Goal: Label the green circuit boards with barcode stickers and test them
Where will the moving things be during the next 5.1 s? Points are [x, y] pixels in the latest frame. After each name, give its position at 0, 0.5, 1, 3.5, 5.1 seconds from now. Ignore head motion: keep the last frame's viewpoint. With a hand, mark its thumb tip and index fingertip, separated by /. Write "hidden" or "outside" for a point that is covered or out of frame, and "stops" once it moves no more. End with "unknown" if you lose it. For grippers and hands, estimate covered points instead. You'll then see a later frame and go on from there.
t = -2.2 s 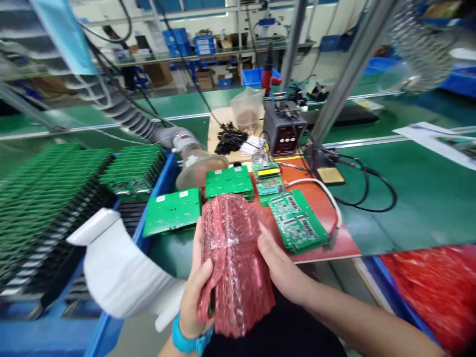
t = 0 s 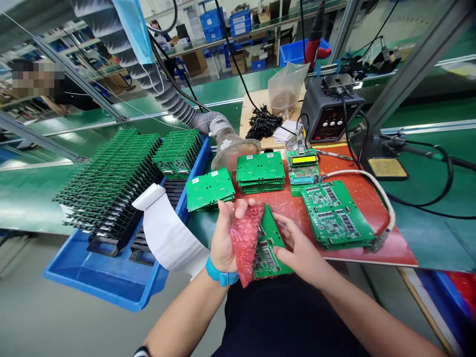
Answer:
pink bubble wrap: [245, 240] [218, 240] [201, 246] [261, 278] hidden
green circuit board: [268, 248] [255, 233] [259, 231] [269, 220] hidden
left hand: [218, 202]/[232, 219] [212, 214]/[208, 237] [179, 260]/[186, 257] unknown
right hand: [273, 246]/[270, 214] [268, 231]/[266, 216] [260, 231]/[263, 216] [268, 266]/[263, 263] unknown

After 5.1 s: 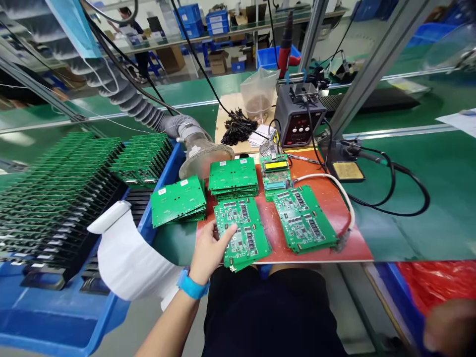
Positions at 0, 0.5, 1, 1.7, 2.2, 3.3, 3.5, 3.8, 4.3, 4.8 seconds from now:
stack of green circuit boards: [303, 218] [303, 218] [303, 218] [303, 218] [309, 224] [309, 241] [297, 240] [296, 241] [322, 238] [335, 248]
green circuit board: hidden hidden hidden hidden hidden [340, 238] [324, 237] [323, 233] [321, 195] [318, 198]

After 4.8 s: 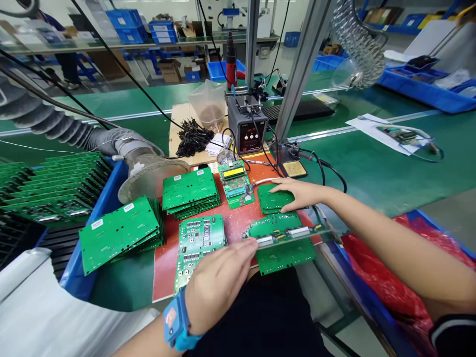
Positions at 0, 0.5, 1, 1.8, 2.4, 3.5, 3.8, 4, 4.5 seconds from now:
stack of green circuit boards: [284, 244] [257, 247] [257, 247] [251, 264] [246, 263] [249, 261] [248, 261] [249, 260] [247, 265]
green circuit board: hidden [278, 245] [283, 243] [286, 266] [282, 270] [291, 285] [291, 283] [291, 281] [288, 285]
left hand: [245, 261]/[256, 247] [254, 253]/[254, 234] [264, 266]/[271, 265] [250, 281]/[262, 277] [252, 278]/[266, 270] [261, 276]/[269, 269] [261, 274]/[269, 269] [264, 278]/[269, 270] [269, 284]/[270, 269]
right hand: [284, 211]/[271, 191] [298, 267]/[288, 250] [303, 260]/[287, 235] [301, 295]/[286, 266] [304, 294]/[278, 263] [322, 301]/[280, 276] [325, 299]/[289, 278] [321, 294]/[288, 278] [311, 305]/[289, 284]

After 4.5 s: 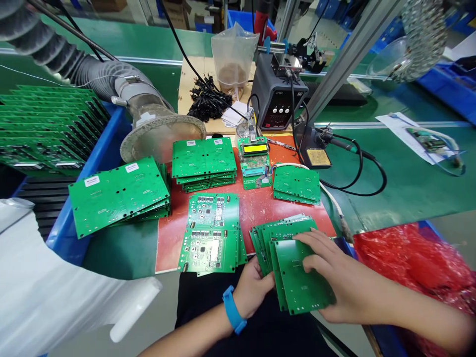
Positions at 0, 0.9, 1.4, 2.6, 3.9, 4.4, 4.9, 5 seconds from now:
stack of green circuit boards: [271, 251] [312, 237] [313, 234] [278, 223] [289, 222] [289, 217] stops
green circuit board: [303, 275] [326, 218] [323, 214] [301, 232] [296, 180] stops
left hand: [288, 272]/[286, 257] [282, 224]/[295, 223] [286, 225]/[295, 223] [296, 244]/[289, 229] [289, 257]/[281, 238] [287, 255]/[282, 240] [279, 251]/[282, 242] [280, 252]/[281, 245]
right hand: [327, 297]/[307, 275] [326, 240]/[304, 211] [327, 236]/[302, 209] [300, 257]/[294, 215] [294, 197]/[285, 169] [311, 280]/[309, 254] [317, 285]/[316, 263] [317, 285]/[322, 268]

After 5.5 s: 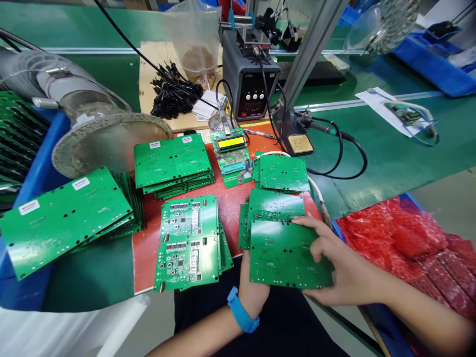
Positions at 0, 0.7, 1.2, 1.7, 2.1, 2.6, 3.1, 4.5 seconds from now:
stack of green circuit boards: [271, 210] [269, 214] [276, 234] [277, 231] [276, 229] [276, 229] [275, 228] [274, 225]
green circuit board: [289, 254] [294, 258] [315, 232] [340, 203] [338, 204] [336, 205] [317, 196] [317, 195]
left hand: [269, 251]/[266, 237] [274, 258]/[262, 231] [275, 250]/[261, 233] [275, 249]/[260, 235] [276, 248]/[261, 233] [275, 249]/[260, 232] [266, 246]/[263, 241] [273, 265]/[258, 239]
right hand: [309, 283]/[320, 262] [318, 287]/[327, 259] unknown

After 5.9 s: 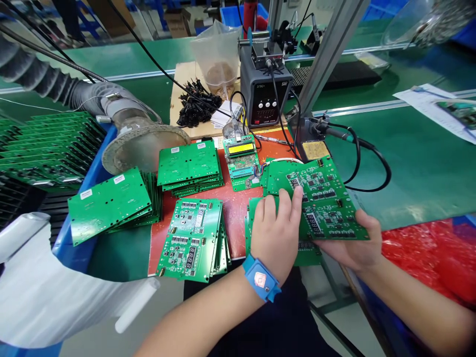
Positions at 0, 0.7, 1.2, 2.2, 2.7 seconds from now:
left hand: [290, 216]/[300, 190] [284, 210]/[291, 179] [286, 221]/[294, 193] [288, 217]/[296, 191] [295, 192]/[278, 175]
right hand: [355, 206]/[326, 189] [357, 206]/[323, 193] [355, 200]/[321, 191] [358, 196]/[319, 186] [356, 201]/[315, 195]

